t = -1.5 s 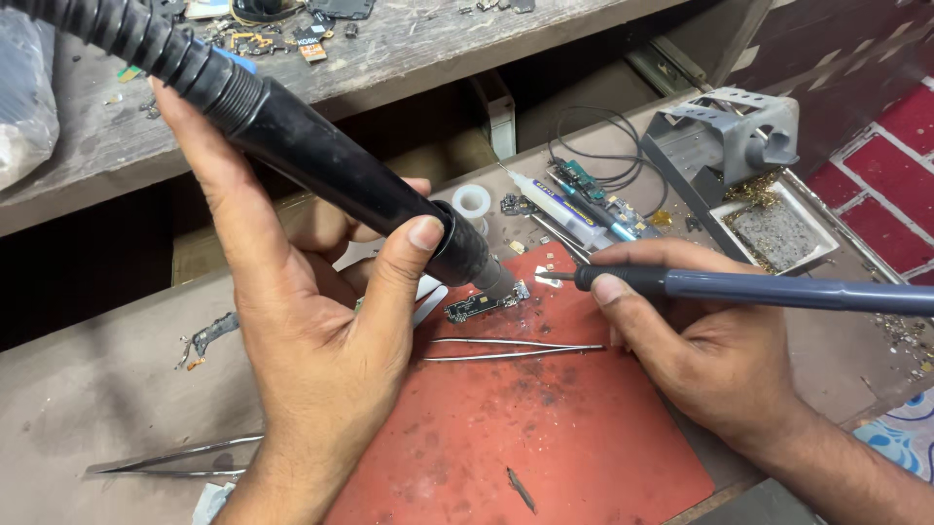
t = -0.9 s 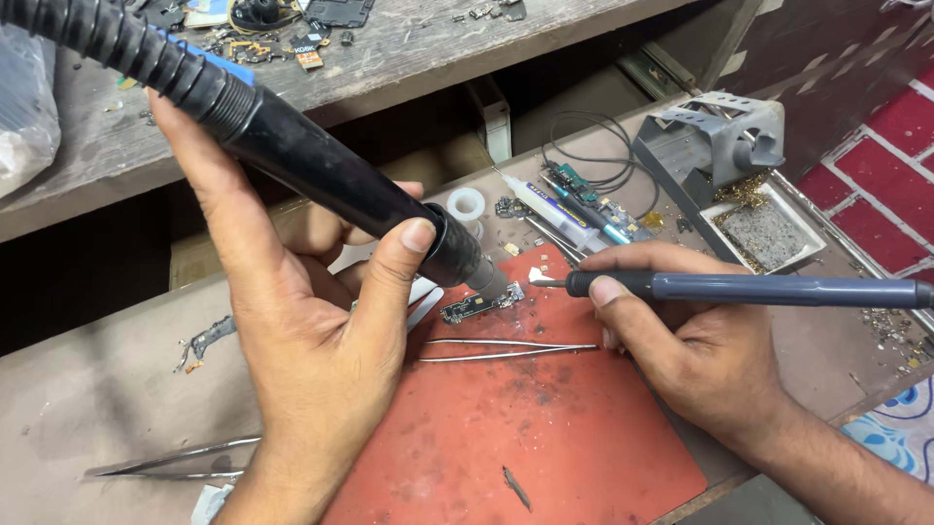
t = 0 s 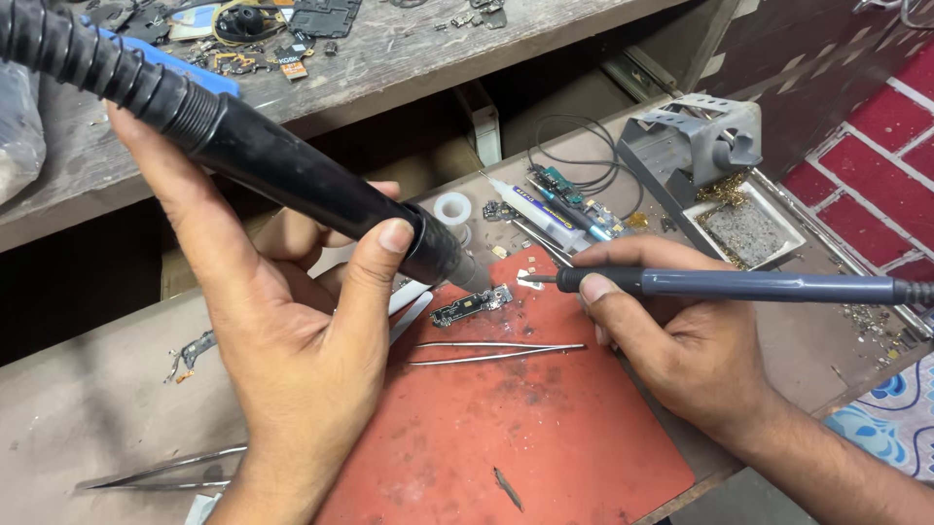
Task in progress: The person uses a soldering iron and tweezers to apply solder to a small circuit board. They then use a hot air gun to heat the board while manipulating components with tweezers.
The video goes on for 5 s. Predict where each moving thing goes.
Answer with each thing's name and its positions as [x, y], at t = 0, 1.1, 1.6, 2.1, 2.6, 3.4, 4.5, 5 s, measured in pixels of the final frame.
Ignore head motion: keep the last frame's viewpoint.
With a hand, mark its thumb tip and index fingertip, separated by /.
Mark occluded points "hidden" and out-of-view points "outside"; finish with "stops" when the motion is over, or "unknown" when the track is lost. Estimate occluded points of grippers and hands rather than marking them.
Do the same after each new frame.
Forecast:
black hot air gun: [324, 190] [330, 192] [337, 195] [338, 195] [337, 196] [343, 195] [353, 196] [332, 200]
left hand: [390, 230]/[124, 136] [392, 230]/[139, 136] [397, 229]/[134, 129] [399, 231]/[133, 125] [398, 224]/[127, 125] [408, 231]/[144, 141] [410, 229]/[160, 134] [395, 228]/[124, 142]

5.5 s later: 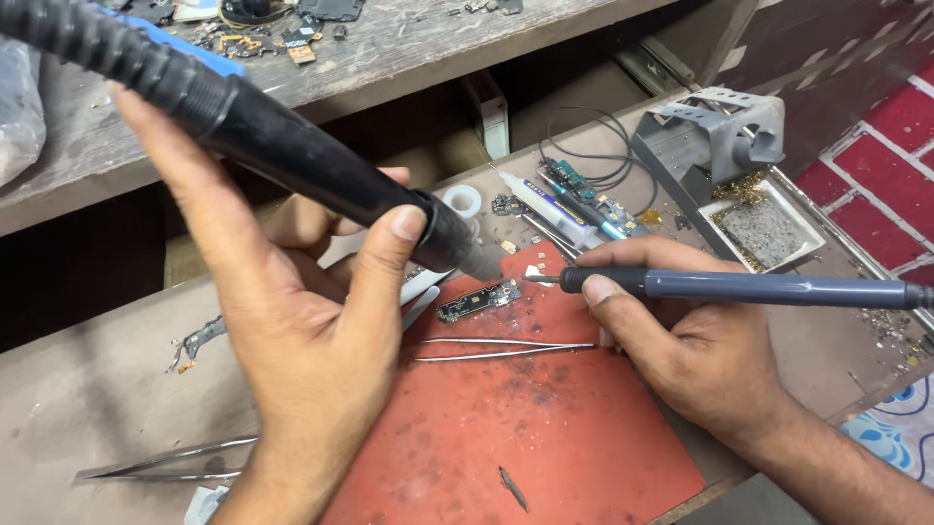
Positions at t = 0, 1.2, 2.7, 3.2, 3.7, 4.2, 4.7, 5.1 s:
black hot air gun: [336, 175] [352, 179] [357, 181] [347, 179] [350, 173] [354, 80] [442, 56] [415, 67]
blue-gray soldering iron: [725, 287] [728, 287] [727, 283] [726, 284] [765, 269] outside outside outside
left hand: [404, 208]/[125, 119] [417, 216]/[149, 111] [416, 226]/[161, 128] [407, 220]/[150, 125] [414, 226]/[150, 129] [446, 155]/[196, 35] [532, 128]/outside [479, 168]/[256, 44]
right hand: [595, 291]/[581, 271] [597, 289]/[586, 269] [594, 288]/[583, 271] [593, 291]/[582, 271] [609, 279]/[598, 257] [850, 159]/[825, 148] [809, 96]/[828, 98] [755, 150]/[788, 127]

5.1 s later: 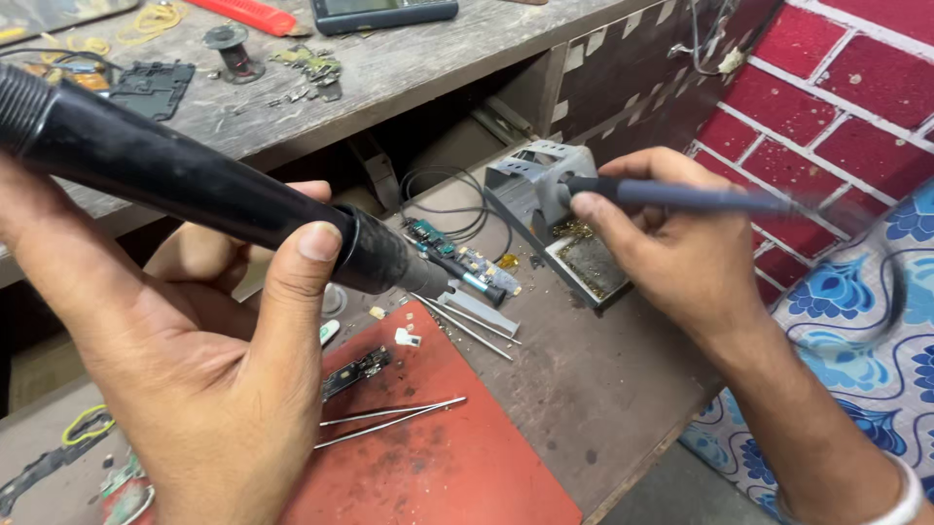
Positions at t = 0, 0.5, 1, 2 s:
black hot air gun: [216, 190] [193, 234] [173, 273] [166, 295]
slim metal tweezers: [385, 417] [385, 417] [410, 405] [505, 232]
left hand: [308, 266]/[19, 198] [285, 279]/outside [265, 298]/outside [244, 327]/outside
right hand: [583, 205]/[607, 182] [540, 324]/[548, 319] [453, 403]/[458, 387] [483, 255]/[483, 252]

